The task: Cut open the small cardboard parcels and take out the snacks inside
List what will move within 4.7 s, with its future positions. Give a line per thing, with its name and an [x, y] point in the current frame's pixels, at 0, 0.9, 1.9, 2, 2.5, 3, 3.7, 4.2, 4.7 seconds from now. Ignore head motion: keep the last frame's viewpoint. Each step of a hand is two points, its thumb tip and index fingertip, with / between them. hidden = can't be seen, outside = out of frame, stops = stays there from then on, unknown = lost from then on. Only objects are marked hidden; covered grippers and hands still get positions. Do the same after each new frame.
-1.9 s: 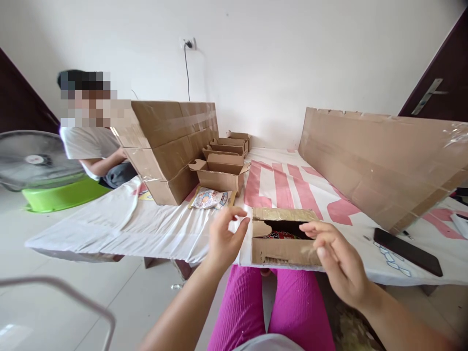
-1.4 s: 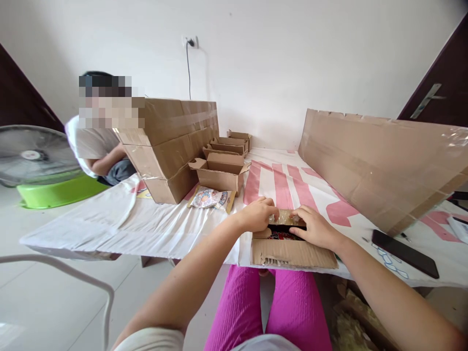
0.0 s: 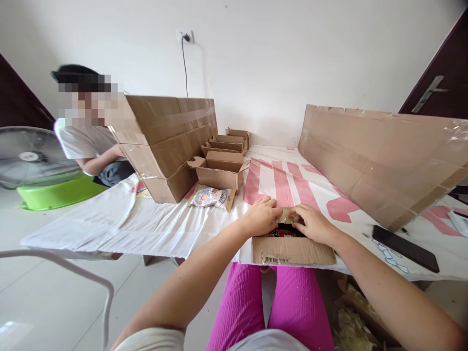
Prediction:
left hand: [275, 225]/[277, 221] [273, 219]/[273, 224] [269, 215]/[270, 220] [272, 216]/[271, 219] [271, 216]/[272, 221] [263, 217]/[264, 220] [268, 225]/[282, 216] [274, 224]/[274, 219] [263, 214]/[266, 217]

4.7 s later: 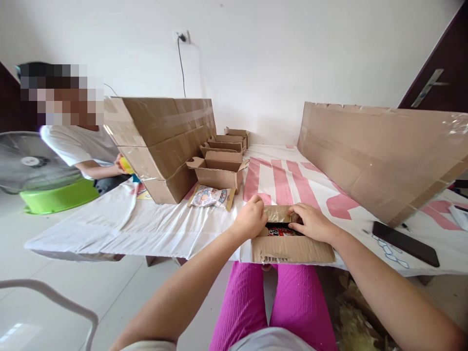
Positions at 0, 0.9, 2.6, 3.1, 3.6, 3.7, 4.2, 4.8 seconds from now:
small cardboard parcel box: [290, 236] [288, 232] [288, 232] [289, 233] [290, 238] [290, 239] [282, 240] [277, 241]
left hand: [262, 212]/[265, 216] [262, 224]/[257, 225] [287, 303]/[295, 300] [265, 233]/[269, 229] [262, 220]/[262, 210] [263, 220]/[262, 211] [259, 218]/[259, 209] [256, 220]/[259, 211]
right hand: [290, 224]/[288, 217] [310, 232]/[303, 227] unknown

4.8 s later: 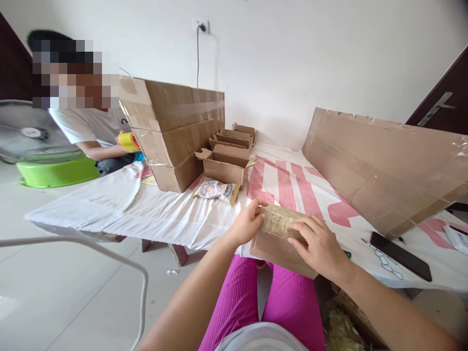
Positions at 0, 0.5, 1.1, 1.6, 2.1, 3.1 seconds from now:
small cardboard parcel box: [284, 239] [288, 240] [286, 240] [286, 240] [295, 242] [291, 246]
left hand: [264, 216]/[267, 208] [263, 217]/[267, 209] [262, 218]/[267, 212] [264, 218]/[267, 213] [269, 245]/[273, 251] [271, 263]/[278, 251]
right hand: [293, 236]/[290, 229] [285, 219]/[281, 215] [281, 228]/[274, 218] [304, 241]/[303, 223] [305, 273]/[304, 267] [300, 254]/[300, 244]

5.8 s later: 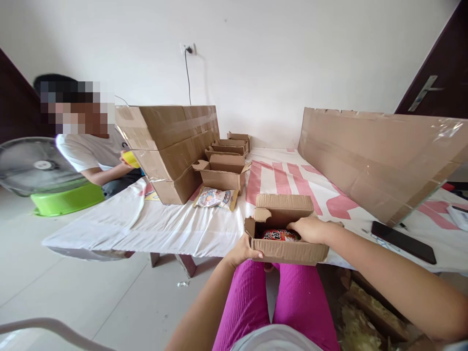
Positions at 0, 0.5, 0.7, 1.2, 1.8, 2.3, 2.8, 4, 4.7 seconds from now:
small cardboard parcel box: [287, 233] [285, 234] [280, 230] [245, 219] [250, 229] [249, 229] [249, 229] [253, 224] [256, 221]
red snack packet: [281, 235] [294, 207] [328, 179] [295, 222] [303, 225] [301, 225] [300, 225] [298, 221] [298, 221]
green utility knife: [339, 245] [339, 245] [339, 245] [339, 245] [339, 245] [339, 245] [339, 245] [342, 231] [268, 242]
left hand: [263, 256]/[263, 222] [264, 255]/[261, 221] [253, 248]/[254, 226] [219, 224]/[222, 216] [229, 258]/[207, 218] [217, 224]/[220, 230] [220, 225]/[221, 232] [228, 221]/[229, 229] [240, 224]/[237, 237]
right hand: [296, 243]/[292, 238] [305, 207]/[305, 213] [335, 192]/[335, 199] [302, 233]/[301, 230] [309, 233]/[306, 222] [308, 234]/[306, 224] [308, 234]/[307, 224] [345, 236]/[346, 227] [285, 256]/[276, 238]

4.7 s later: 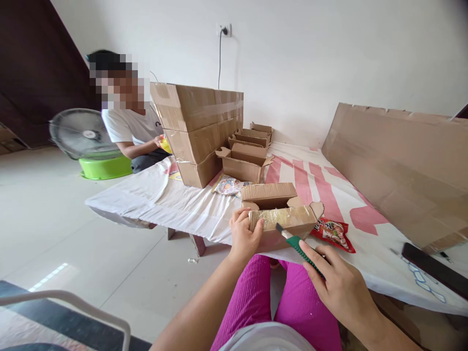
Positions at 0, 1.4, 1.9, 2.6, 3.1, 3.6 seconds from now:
green utility knife: [300, 248] [300, 237] [294, 246] [285, 246] [291, 247] [299, 242]
right hand: [308, 263]/[300, 241] [308, 246]/[299, 229] [304, 261]/[293, 241] [289, 263]/[287, 242] [298, 267]/[293, 242] [307, 259]/[299, 235]

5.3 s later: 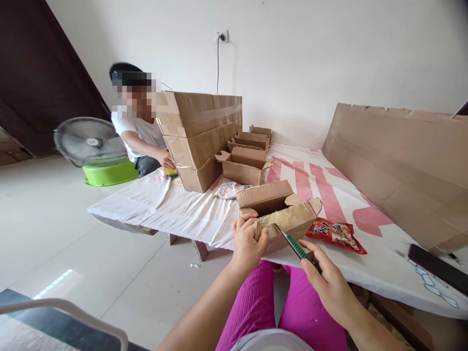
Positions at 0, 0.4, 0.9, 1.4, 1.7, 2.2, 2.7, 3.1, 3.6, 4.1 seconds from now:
small cardboard parcel box: [276, 214] [279, 216] [279, 216] [278, 219] [279, 217] [281, 218] [281, 218] [282, 218] [291, 222] [290, 218]
green utility knife: hidden [285, 232] [269, 235] [316, 207] [313, 240] [319, 279] [313, 255] [300, 247] [306, 234] [317, 257]
left hand: [263, 228]/[263, 235] [267, 233]/[267, 242] [266, 237]/[270, 233] [263, 235]/[264, 241] [262, 230]/[262, 236] [264, 230]/[264, 237] [267, 230]/[264, 242] [267, 232]/[263, 243] [274, 238]/[268, 249] [273, 233]/[266, 245]

